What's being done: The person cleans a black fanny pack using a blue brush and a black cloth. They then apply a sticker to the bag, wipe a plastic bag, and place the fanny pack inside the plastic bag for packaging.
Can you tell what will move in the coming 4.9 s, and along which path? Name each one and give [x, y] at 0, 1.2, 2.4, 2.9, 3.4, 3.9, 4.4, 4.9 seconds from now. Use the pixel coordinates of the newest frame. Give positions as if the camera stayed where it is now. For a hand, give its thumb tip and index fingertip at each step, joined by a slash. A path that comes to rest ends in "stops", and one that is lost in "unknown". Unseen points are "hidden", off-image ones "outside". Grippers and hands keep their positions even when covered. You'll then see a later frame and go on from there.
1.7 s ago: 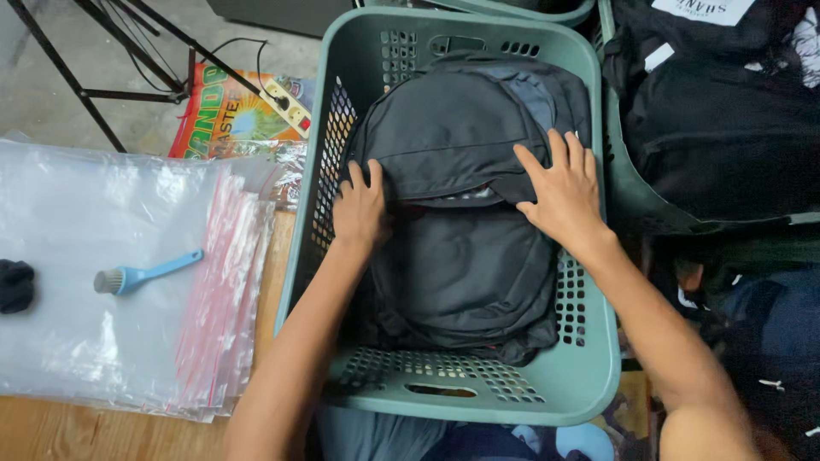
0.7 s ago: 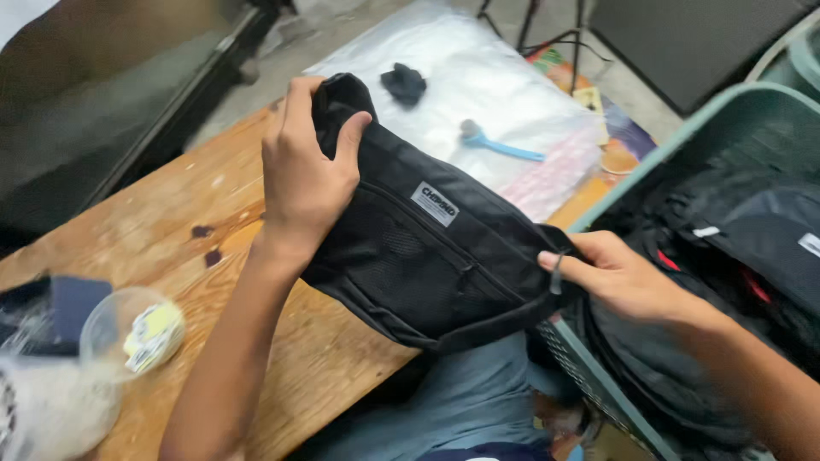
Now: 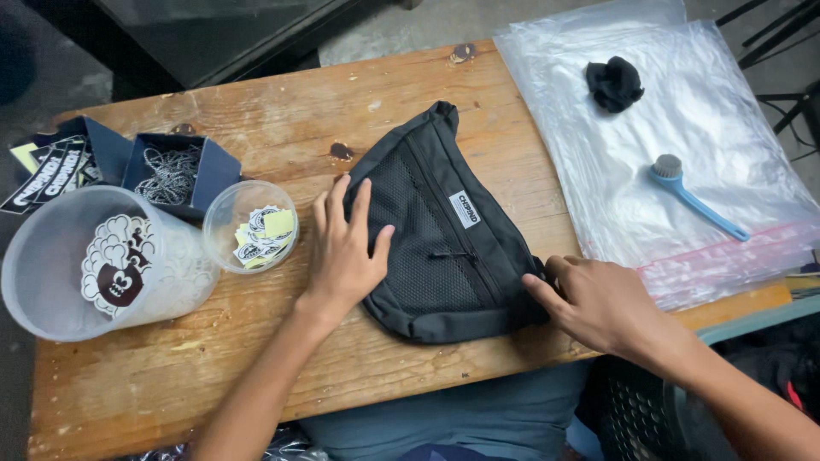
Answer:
blue brush: [696, 200] [448, 197] [413, 207] [408, 288] [448, 245] [458, 314] [459, 315] [506, 316]
left hand: [390, 228]/[367, 182] [363, 165]/[363, 174] [361, 163]/[364, 177] [363, 165]/[365, 177] [383, 239]/[361, 240] [367, 228]/[360, 247] [364, 229]/[351, 241] [434, 283]/[422, 246]
right hand: [530, 277]/[552, 290] [456, 205]/[448, 194] [414, 224]/[408, 209] [410, 301]/[404, 292] [456, 255]/[449, 241] [461, 312]/[449, 310] [470, 325]/[464, 318] [519, 329]/[513, 318]

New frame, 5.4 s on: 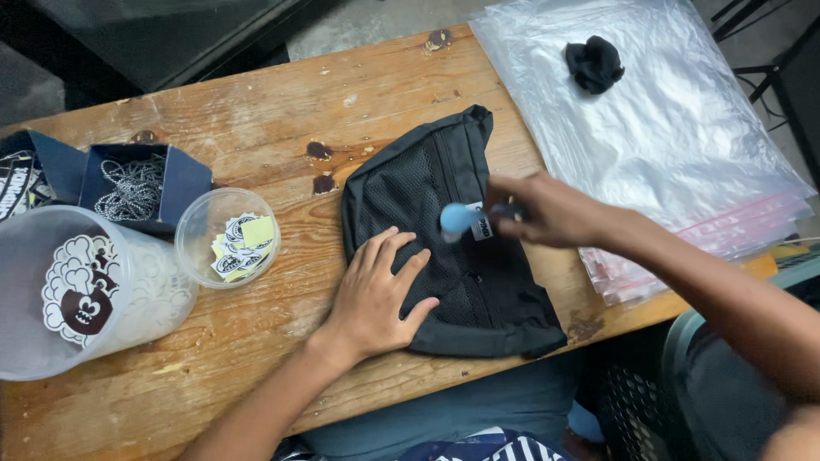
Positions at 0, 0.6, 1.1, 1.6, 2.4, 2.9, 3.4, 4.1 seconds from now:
blue brush: [484, 214] [438, 156] [479, 313] [418, 245] [394, 269] [453, 327] [519, 278] [426, 185]
left hand: [434, 300]/[426, 254] [383, 243]/[376, 225] [355, 237]/[352, 233] [356, 236]/[359, 236] [346, 232]/[345, 231] [419, 285]/[421, 262] [438, 307]/[462, 266] [433, 304]/[457, 267]
right hand: [500, 227]/[489, 206] [443, 168]/[442, 151] [480, 315]/[474, 305] [431, 262]/[425, 251] [403, 290]/[400, 281] [469, 342]/[456, 331] [534, 287]/[524, 276] [434, 199]/[425, 183]

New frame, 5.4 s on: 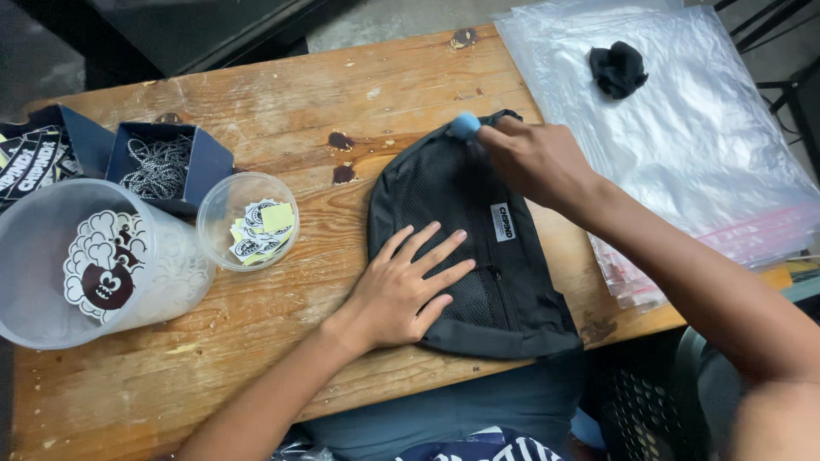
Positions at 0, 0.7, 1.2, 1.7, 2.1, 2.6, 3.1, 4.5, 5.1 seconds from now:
black fanny pack: [464, 243] [469, 241] [469, 235] [469, 239] [470, 241] [438, 218] [430, 204] [455, 244] [454, 244]
blue brush: [484, 136] [558, 272] [600, 373] [531, 250] [505, 134] [480, 307] [521, 269] [507, 200] [431, 138]
left hand: [448, 297]/[475, 262] [450, 296]/[475, 247] [454, 295]/[474, 247] [451, 299]/[475, 248] [446, 299]/[472, 246] [434, 270]/[448, 228] [410, 286]/[417, 267] [385, 231]/[362, 203] [368, 217]/[357, 196]
right hand: [500, 149]/[484, 143] [574, 275]/[563, 279] [622, 376]/[607, 379] [544, 262]/[535, 247] [503, 150]/[507, 130] [476, 347]/[479, 300] [511, 291]/[521, 267] [496, 219]/[524, 207] [433, 148]/[429, 134]

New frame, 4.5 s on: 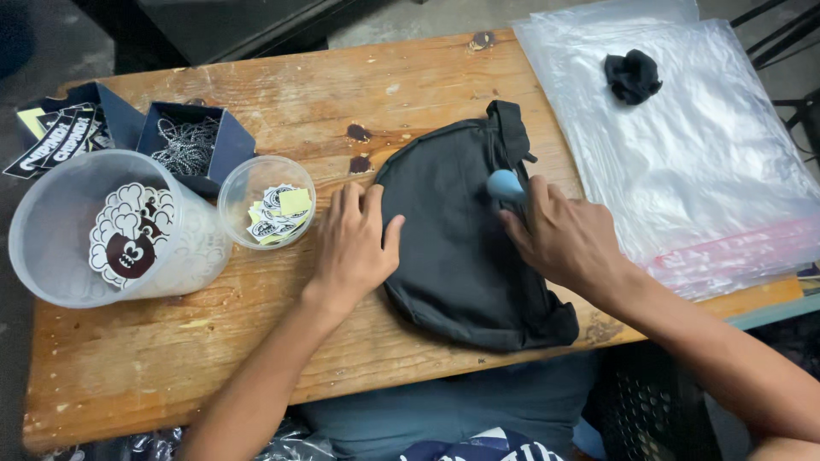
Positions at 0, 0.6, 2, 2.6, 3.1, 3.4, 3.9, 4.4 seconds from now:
black fanny pack: [468, 237] [467, 238] [464, 222] [473, 223] [474, 221] [474, 223] [473, 230] [469, 224]
blue brush: [520, 197] [449, 134] [528, 318] [544, 213] [501, 166] [487, 156] [465, 188] [444, 269]
left hand: [400, 221]/[379, 192] [384, 206]/[375, 186] [432, 249]/[434, 214] [461, 290]/[444, 217] [462, 289]/[466, 224] [418, 237]/[427, 195] [400, 233]/[396, 183] [378, 235]/[386, 181]
right hand: [509, 215]/[537, 205] [451, 143]/[448, 129] [538, 329]/[531, 325] [550, 228]/[547, 215] [510, 177]/[494, 158] [488, 168]/[480, 153] [472, 198]/[461, 184] [449, 273]/[438, 267]

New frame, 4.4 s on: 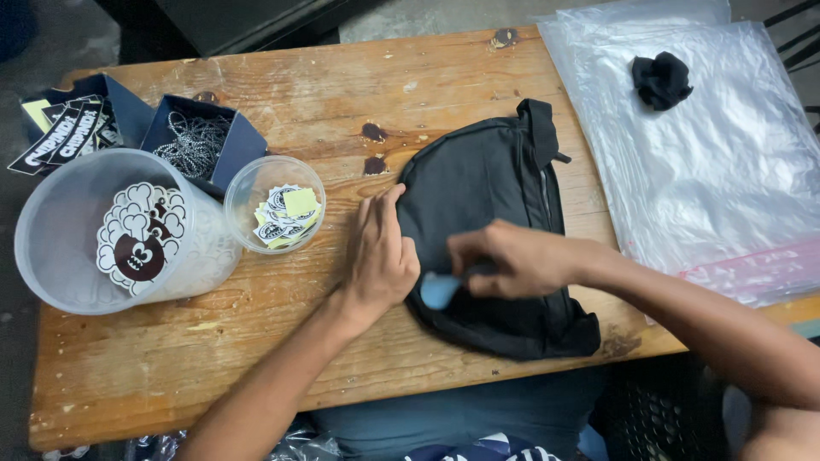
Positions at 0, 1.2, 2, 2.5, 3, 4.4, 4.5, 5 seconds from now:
black fanny pack: [489, 233] [490, 243] [488, 237] [486, 234] [486, 185] [477, 216] [480, 214] [482, 223]
blue brush: [464, 279] [530, 191] [553, 275] [594, 179] [631, 94] [637, 250] [667, 231] [734, 211]
left hand: [395, 241]/[405, 186] [453, 273]/[466, 225] [454, 272]/[465, 226] [452, 257]/[462, 214] [399, 208]/[370, 149] [500, 284]/[502, 281] [532, 290]/[535, 285] [609, 279]/[612, 272]
right hand: [469, 284]/[457, 277] [532, 208]/[527, 188] [581, 289]/[564, 268] [552, 214]/[591, 195] [557, 154]/[619, 124] [646, 269]/[635, 248] [667, 254]/[665, 226] [722, 231]/[729, 205]

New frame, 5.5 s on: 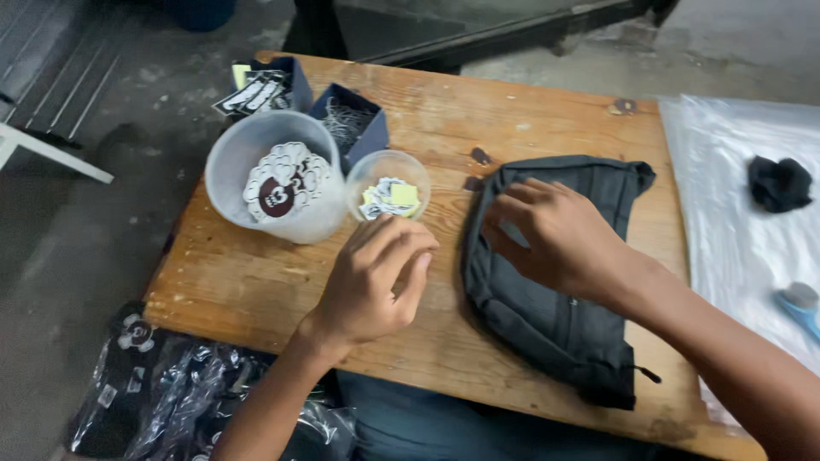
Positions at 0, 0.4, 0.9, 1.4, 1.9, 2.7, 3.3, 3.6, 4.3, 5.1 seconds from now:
skull and crossbones sticker tag: hidden hidden hidden [266, 197] [313, 175] [568, 269] [572, 273] [571, 274] [578, 280] [610, 331]
thin tag string loop: hidden hidden [288, 72] [333, 118] [376, 163] [609, 282] [606, 288] [602, 288] [620, 287] [623, 327]
left hand: [426, 252]/[440, 248] [263, 195]/[282, 190] [217, 181]/[230, 175] [218, 185]/[230, 187] [309, 176]/[300, 179] [581, 270]/[577, 260] [580, 270]/[578, 263] [582, 269]/[579, 263] [585, 277]/[566, 268] [610, 341]/[641, 318]
right hand: [480, 233]/[493, 230] [357, 149]/[354, 142] [282, 22]/[284, 35] [291, 196]/[284, 154] [351, 159]/[356, 152] [609, 278]/[606, 263] [605, 288]/[602, 285] [602, 292]/[596, 281] [626, 296]/[626, 289] [630, 339]/[634, 332]

